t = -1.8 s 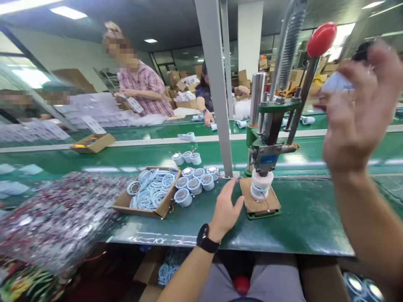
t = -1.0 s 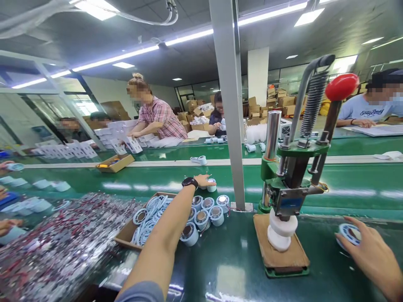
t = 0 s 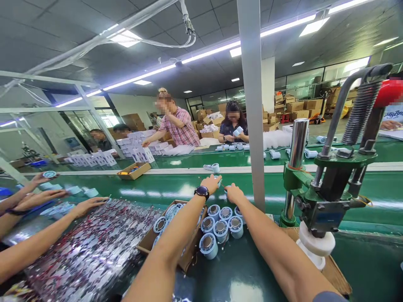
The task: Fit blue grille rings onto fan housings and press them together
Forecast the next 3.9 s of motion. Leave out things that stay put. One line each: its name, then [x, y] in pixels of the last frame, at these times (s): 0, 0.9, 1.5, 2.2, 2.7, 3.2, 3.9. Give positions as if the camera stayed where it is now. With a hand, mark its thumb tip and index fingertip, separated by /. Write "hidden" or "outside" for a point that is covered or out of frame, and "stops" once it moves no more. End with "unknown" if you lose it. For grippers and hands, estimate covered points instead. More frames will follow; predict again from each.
blue fan housing with wires: hidden [278, 301] [275, 291] [275, 291] [275, 291] [275, 291] [274, 287]
blue grille ring: hidden hidden [223, 269] outside outside outside hidden
left hand: [220, 187]/[219, 181] [198, 224]/[196, 215] [213, 261]/[211, 259] outside outside outside [159, 213]/[155, 212]
right hand: [225, 193]/[228, 189] outside/[263, 300] outside/[270, 290] outside/[278, 287] outside/[266, 300] [292, 290]/[286, 269] [265, 289]/[259, 270]

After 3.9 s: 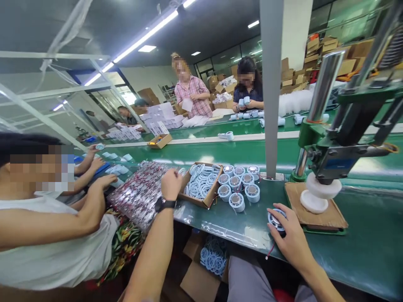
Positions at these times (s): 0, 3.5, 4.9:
blue grille ring: [182, 173] hidden [258, 253]
left hand: [184, 168]/[181, 168] [193, 229]/[193, 226] [266, 277]/[251, 233]

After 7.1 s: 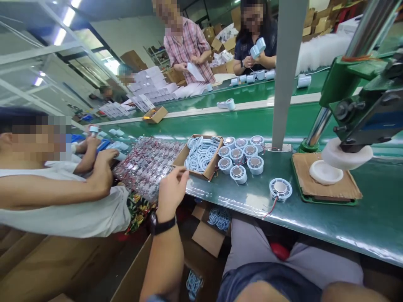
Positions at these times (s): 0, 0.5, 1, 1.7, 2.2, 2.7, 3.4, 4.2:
blue grille ring: hidden [185, 144] [236, 202] [262, 235] [260, 237] [259, 235] [260, 234] [259, 239]
left hand: [186, 171]/[187, 169] [190, 146]/[187, 140] [228, 205]/[218, 187] [273, 256]/[257, 215] [275, 262]/[258, 218] [271, 256]/[255, 217] [269, 258]/[255, 217] [258, 252]/[251, 224]

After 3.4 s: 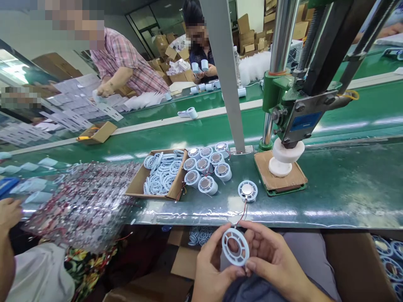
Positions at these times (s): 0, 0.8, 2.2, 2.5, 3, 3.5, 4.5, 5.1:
blue grille ring: [236, 247] [236, 252] [206, 238] hidden hidden hidden hidden hidden
blue grille ring: hidden hidden hidden hidden [147, 180] [235, 227] [236, 246] [198, 234]
left hand: [247, 270]/[231, 227] [238, 266]/[229, 237] [213, 243]/[210, 236] [198, 239]/[197, 235] [153, 171]/[151, 170] [223, 238]/[232, 242] [227, 232]/[236, 224] [200, 230]/[198, 227]
right hand: [244, 265]/[237, 226] [246, 257]/[239, 251] [264, 208]/[262, 214] [271, 195]/[270, 196] [260, 192]/[259, 194] [239, 232]/[232, 215] [241, 253]/[230, 229] [262, 214]/[257, 200]

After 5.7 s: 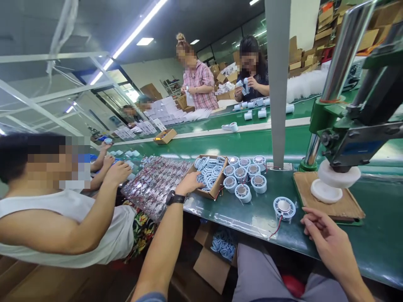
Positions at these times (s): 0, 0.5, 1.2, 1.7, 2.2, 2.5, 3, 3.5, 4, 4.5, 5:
blue grille ring: hidden [195, 174] [267, 253] [269, 252] [266, 252] [267, 251] [264, 252] [265, 249] [264, 250] [266, 258] [265, 256]
left hand: [205, 174]/[202, 169] [199, 172]/[197, 170] [252, 237]/[252, 231] [261, 259]/[259, 234] [254, 255]/[255, 234] [255, 256]/[257, 235] [252, 253]/[254, 234] [261, 260]/[256, 231] [248, 242]/[252, 233] [257, 254]/[258, 242] [258, 249]/[258, 239]
right hand: [303, 217]/[300, 210] [301, 220]/[295, 215] [273, 252]/[264, 238] [277, 253]/[267, 238] [282, 257]/[270, 237] [282, 261]/[275, 230] [278, 263]/[269, 239] [276, 256]/[269, 237] [275, 257]/[267, 241] [278, 248]/[270, 252] [273, 259]/[267, 247]

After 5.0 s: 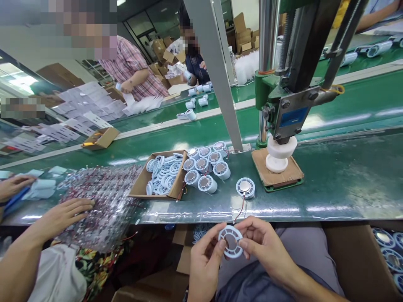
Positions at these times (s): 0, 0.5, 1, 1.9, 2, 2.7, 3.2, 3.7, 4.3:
blue fan housing with wires: [246, 188] [246, 188] [246, 188] [245, 188] [246, 187] [246, 210] [246, 208] [247, 206] [243, 198]
blue grille ring: [230, 242] [234, 239] [236, 259] [229, 241] [227, 241] [244, 204] [244, 203] [244, 202] [244, 194]
left hand: [224, 237]/[225, 225] [232, 246]/[224, 221] [233, 247]/[235, 229] [241, 255]/[222, 224] [241, 254]/[221, 224] [252, 210]/[239, 196] [247, 210]/[237, 195] [247, 209]/[239, 194] [251, 197]/[242, 181]
right hand: [235, 245]/[232, 232] [239, 231]/[233, 224] [232, 247]/[229, 225] [242, 193]/[240, 177] [240, 192]/[236, 180] [248, 211]/[247, 185] [247, 208]/[249, 184] [254, 206]/[253, 182] [277, 182]/[263, 153]

